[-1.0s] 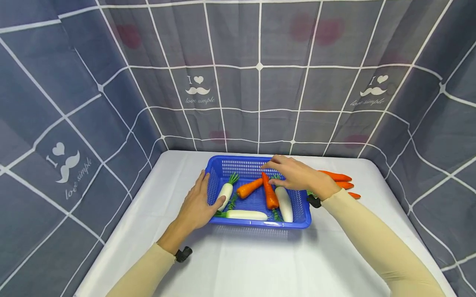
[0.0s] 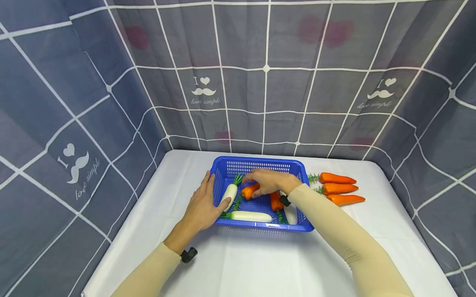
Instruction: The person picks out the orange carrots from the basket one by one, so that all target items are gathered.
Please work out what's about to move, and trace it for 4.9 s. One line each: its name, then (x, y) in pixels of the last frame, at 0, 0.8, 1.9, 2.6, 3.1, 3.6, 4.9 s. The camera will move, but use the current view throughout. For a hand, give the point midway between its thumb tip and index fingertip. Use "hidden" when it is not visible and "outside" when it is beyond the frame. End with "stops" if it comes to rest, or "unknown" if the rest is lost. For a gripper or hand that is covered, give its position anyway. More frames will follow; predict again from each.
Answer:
orange carrot with green leaves: (253, 190) (250, 186) (266, 174) (292, 177) (316, 179) (336, 186) (353, 210)
right hand: (245, 192) (243, 192) (258, 181) (285, 180) (307, 184) (326, 193) (341, 217)

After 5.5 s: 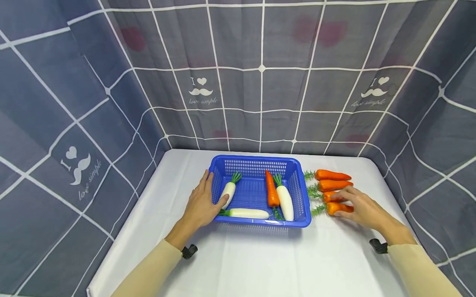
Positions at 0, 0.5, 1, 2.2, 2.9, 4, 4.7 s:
orange carrot with green leaves: (271, 190) (271, 190) (271, 190) (272, 193) (271, 195) (285, 183) (304, 183)
right hand: (333, 210) (314, 192) (284, 185) (270, 202) (270, 204) (279, 190) (296, 188)

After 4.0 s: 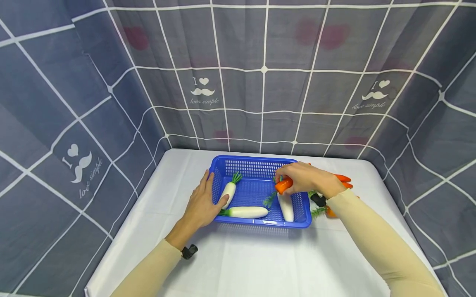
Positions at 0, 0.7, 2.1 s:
orange carrot with green leaves: (286, 184) (305, 184) (343, 212)
right hand: (280, 191) (296, 189) (335, 215)

